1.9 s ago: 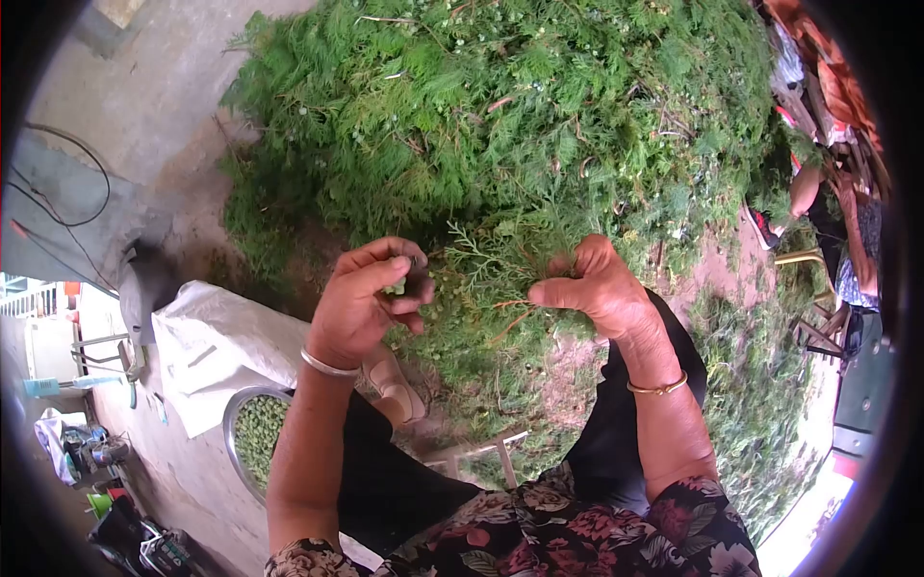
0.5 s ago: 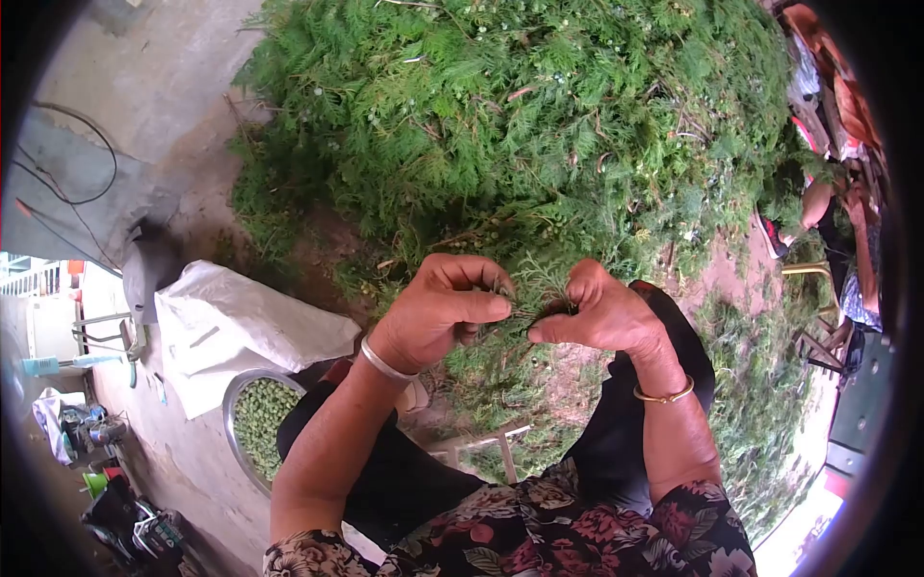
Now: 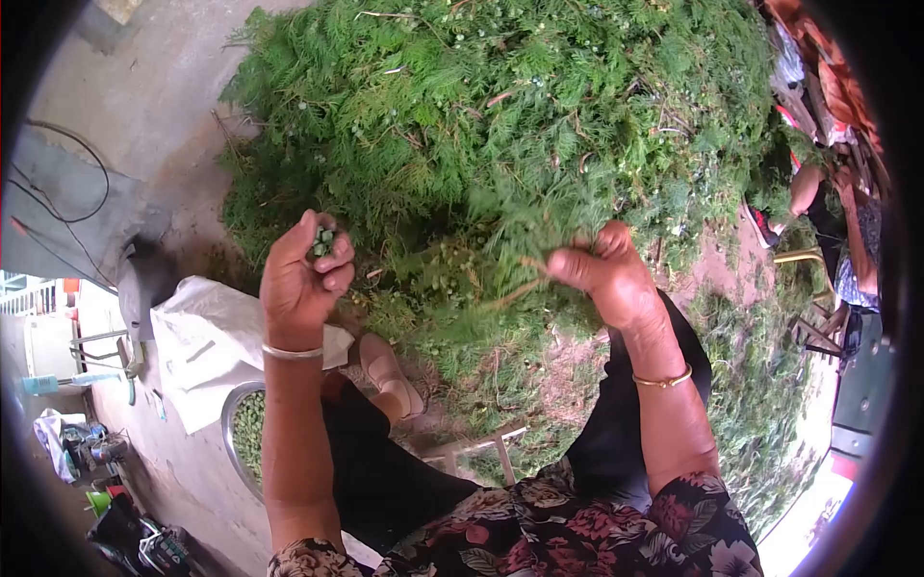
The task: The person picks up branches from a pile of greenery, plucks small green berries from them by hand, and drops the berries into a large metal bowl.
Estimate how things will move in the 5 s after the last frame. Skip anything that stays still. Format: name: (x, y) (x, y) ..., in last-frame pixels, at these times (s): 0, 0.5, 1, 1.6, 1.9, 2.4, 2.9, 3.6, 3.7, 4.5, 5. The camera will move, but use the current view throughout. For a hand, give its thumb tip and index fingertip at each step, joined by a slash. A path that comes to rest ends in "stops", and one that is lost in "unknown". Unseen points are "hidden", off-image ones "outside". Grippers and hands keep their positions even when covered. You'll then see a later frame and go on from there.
green cypress sprig with forked stem: (517, 260) (551, 235) (543, 240) (588, 189) (546, 240) (547, 256) hidden hidden hidden hidden hidden
cypress branch with pale green berries: hidden hidden (508, 329) (507, 272) (396, 202) (510, 226) (567, 222) (542, 222) (544, 221) (530, 227) (540, 229)
left hand: (306, 214)/(324, 221) (244, 423)/(238, 415) (293, 329)/(296, 323) (554, 287)/(558, 291) (497, 271)/(493, 271) (517, 319)/(505, 301) (518, 330)/(504, 326) (522, 275)/(517, 280) (509, 268)/(509, 275) (512, 304)/(507, 313) (495, 279)/(512, 265)
right hand: (546, 260)/(568, 273) (616, 207)/(636, 250) (606, 217)/(620, 257) (636, 214)/(638, 263) (576, 252)/(580, 259) (518, 267)/(540, 274) (552, 241)/(563, 235) (536, 245)/(538, 239) (537, 242)/(537, 238) (531, 247)/(538, 243) (554, 237)/(543, 246)

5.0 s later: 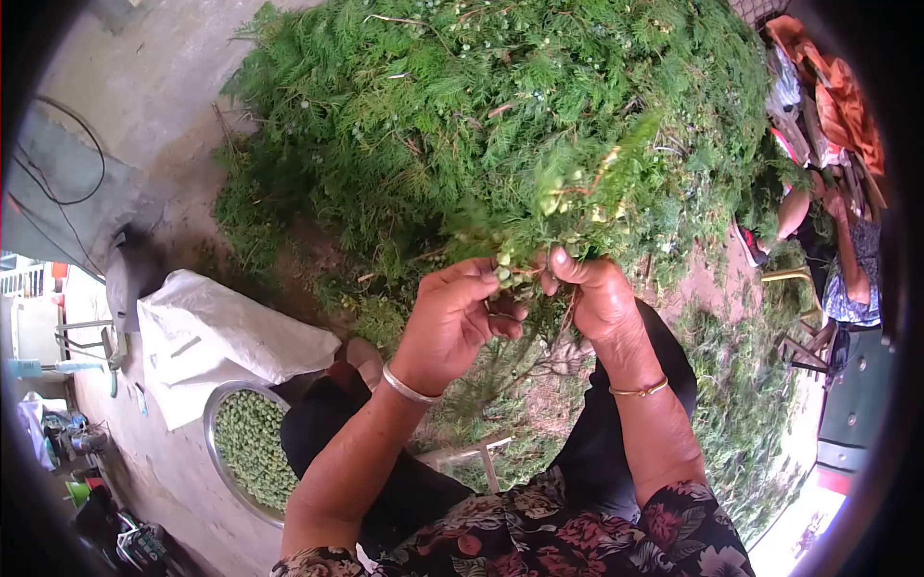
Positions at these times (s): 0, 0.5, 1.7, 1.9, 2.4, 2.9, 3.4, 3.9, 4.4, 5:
cypress branch with pale green berries: (546, 234) (532, 240) (568, 225) (566, 229) (549, 242) (555, 247) (544, 248) (545, 246) (574, 250) (557, 246)
handful of small green berries: hidden hidden (522, 373) (491, 340) (494, 333) (496, 327) (499, 322) (500, 334) (467, 323) (244, 357)
left hand: (495, 283)/(511, 271) (519, 292)/(517, 283) (529, 335)/(543, 352) (500, 295)/(519, 313) (527, 303)/(528, 300) (509, 296)/(510, 291) (516, 296)/(517, 311) (517, 304)/(516, 306) (453, 290)/(486, 291) (235, 332)/(241, 323)
right hand: (554, 244)/(542, 253) (520, 271)/(525, 268) (557, 231)/(558, 230) (569, 225)/(564, 245) (543, 251)/(550, 251) (582, 218)/(567, 233) (541, 242)/(539, 252) (541, 244)/(542, 250) (583, 226)/(590, 218) (548, 262)/(552, 259)

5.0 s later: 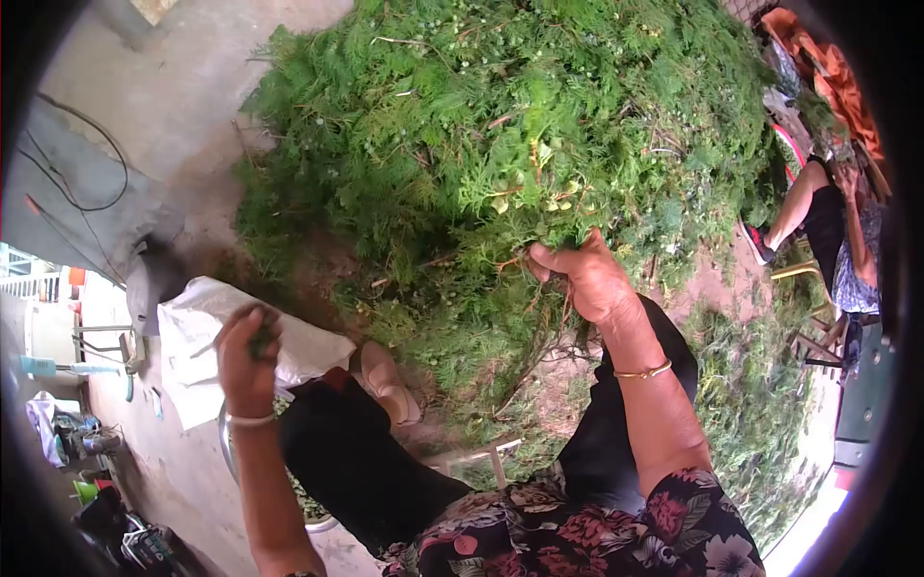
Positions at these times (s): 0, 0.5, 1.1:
cypress branch with pale green berries: (527, 224) (482, 247) (476, 233)
left hand: (255, 317)/(261, 310) (318, 362)/(310, 339) (507, 261)/(493, 258)
right hand: (532, 248)/(536, 246) (513, 273)/(522, 257) (502, 274)/(503, 262)

